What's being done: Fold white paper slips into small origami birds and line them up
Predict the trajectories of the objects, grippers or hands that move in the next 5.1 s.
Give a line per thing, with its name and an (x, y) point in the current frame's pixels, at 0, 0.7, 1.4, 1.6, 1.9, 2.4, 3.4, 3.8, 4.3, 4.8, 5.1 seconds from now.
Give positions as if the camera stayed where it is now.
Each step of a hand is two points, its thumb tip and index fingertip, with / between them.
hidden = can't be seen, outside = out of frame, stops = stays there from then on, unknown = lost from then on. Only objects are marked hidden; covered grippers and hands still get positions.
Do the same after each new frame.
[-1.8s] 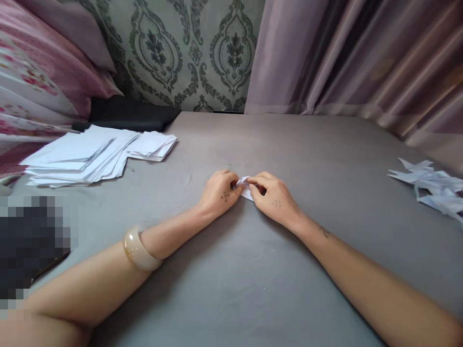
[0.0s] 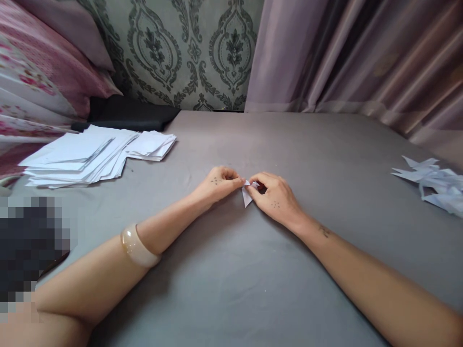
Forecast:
small white origami bird: (247, 194) (246, 194) (245, 194) (246, 194) (246, 194) (247, 195) (246, 192) (263, 175) (320, 139) (320, 135) (323, 136)
right hand: (249, 186)/(249, 188) (250, 186)/(249, 188) (251, 188)/(247, 188) (251, 187)/(248, 189) (251, 187)/(247, 189) (252, 186)/(250, 192) (255, 194)/(255, 199) (271, 177)/(270, 184) (322, 141)/(326, 141) (319, 139)/(327, 137) (319, 143)/(323, 142)

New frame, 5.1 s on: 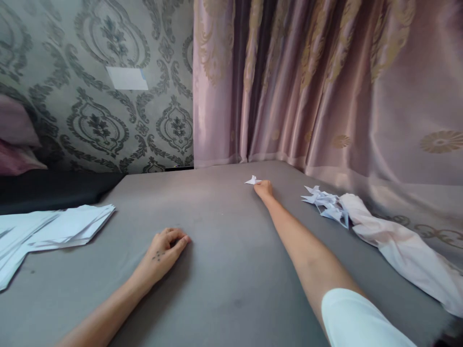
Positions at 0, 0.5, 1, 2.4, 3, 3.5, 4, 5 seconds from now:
square white paper slip: hidden hidden hidden (70, 211) (179, 220) (206, 249) stops
left hand: (190, 236)/(189, 245) (184, 242)/(184, 245) (26, 230)/(32, 223) (64, 215)/(66, 216) (158, 220)/(165, 216) (190, 245)/(184, 233) (193, 264)/(198, 260) (187, 253)/(182, 246)
right hand: (252, 186)/(255, 184) (235, 222)/(232, 217) (234, 219)/(232, 216) (234, 219)/(232, 214) (226, 230)/(223, 210) (228, 241)/(216, 248) (220, 252)/(219, 254) (223, 242)/(229, 243)

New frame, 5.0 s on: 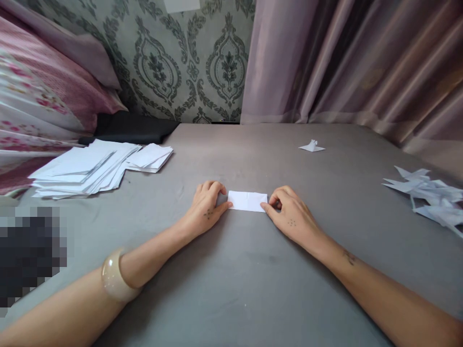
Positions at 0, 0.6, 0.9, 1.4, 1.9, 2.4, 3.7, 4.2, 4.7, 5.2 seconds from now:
square white paper slip: (247, 201) (246, 201) (246, 201) (253, 201) (248, 191) (248, 205) (245, 196) stops
left hand: (230, 202)/(226, 196) (225, 220)/(227, 221) (225, 220)/(221, 226) (248, 215)/(247, 204) (241, 188)/(242, 190) (238, 203)/(239, 197) (237, 194)/(236, 205) (239, 196)/(235, 206) stops
right hand: (265, 203)/(272, 207) (265, 215)/(248, 211) (273, 212)/(259, 215) (283, 198)/(276, 201) (280, 195)/(275, 188) (262, 211)/(249, 205) (250, 197)/(256, 206) stops

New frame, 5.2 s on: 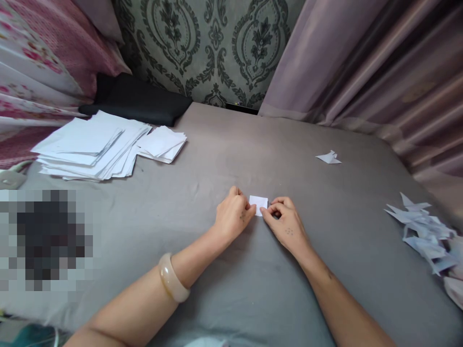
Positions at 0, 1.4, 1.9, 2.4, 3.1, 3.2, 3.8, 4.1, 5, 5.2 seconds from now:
left hand: (253, 206)/(248, 213) (240, 221)/(252, 220) (238, 223)/(252, 222) (237, 221)/(250, 221) (256, 219)/(256, 211) (259, 218)/(255, 212) (256, 206)/(251, 197) (249, 205)/(250, 203) (246, 212)/(245, 215) (247, 210)/(244, 214)
right hand: (262, 209)/(267, 216) (266, 217)/(253, 215) (254, 213)/(259, 208) (256, 213)/(261, 206) (275, 210)/(271, 203) (278, 208)/(275, 201) (269, 211)/(267, 204) (268, 216)/(266, 197) (263, 212)/(260, 213) (261, 210)/(260, 214)

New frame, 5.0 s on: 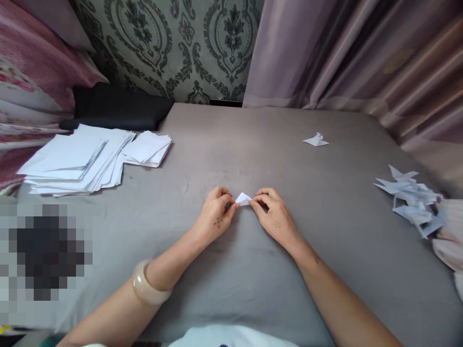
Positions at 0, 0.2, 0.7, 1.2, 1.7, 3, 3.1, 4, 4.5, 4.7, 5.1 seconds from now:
left hand: (236, 204)/(236, 207) (237, 202)/(235, 206) (237, 202)/(234, 206) (237, 201)/(233, 206) (228, 199)/(229, 200) (235, 208)/(246, 201) (240, 209)/(244, 202) (241, 199)/(242, 197) (247, 203)/(245, 203) (247, 203)/(243, 199) (240, 198)/(244, 195)
right hand: (252, 202)/(250, 203) (250, 200)/(251, 204) (249, 198)/(252, 203) (249, 198)/(253, 203) (251, 200)/(255, 202) (249, 200)/(254, 202) (248, 199)/(254, 202) (260, 205)/(255, 188) (255, 205)/(255, 202) (253, 203)/(254, 202) (255, 202)/(247, 203)

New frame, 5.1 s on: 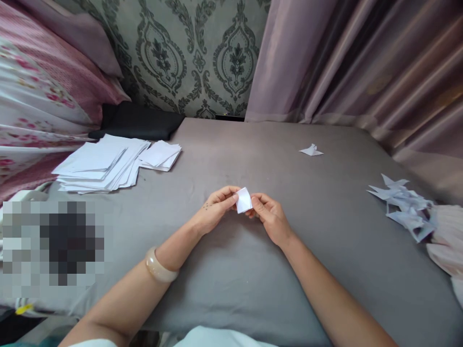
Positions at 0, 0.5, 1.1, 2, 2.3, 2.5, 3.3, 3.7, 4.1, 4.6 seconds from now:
square white paper slip: (244, 200) (242, 201) (245, 197) (247, 192) (246, 196) (244, 198) (243, 197) (244, 193) (247, 193) (248, 192)
left hand: (240, 196)/(244, 195) (241, 196)/(244, 193) (249, 207)/(244, 189) (239, 196)/(238, 192) (240, 203)/(234, 208) (235, 202)/(233, 184) (244, 217)/(244, 201) (244, 212)/(245, 208) (246, 202)/(244, 203) (247, 201)/(244, 201)
right hand: (253, 199)/(246, 202) (248, 201)/(246, 202) (252, 196)/(252, 199) (260, 191)/(260, 191) (256, 190)/(261, 179) (255, 191)/(256, 180) (251, 215)/(247, 201) (259, 210)/(252, 209) (260, 210)/(257, 210) (260, 207)/(259, 211)

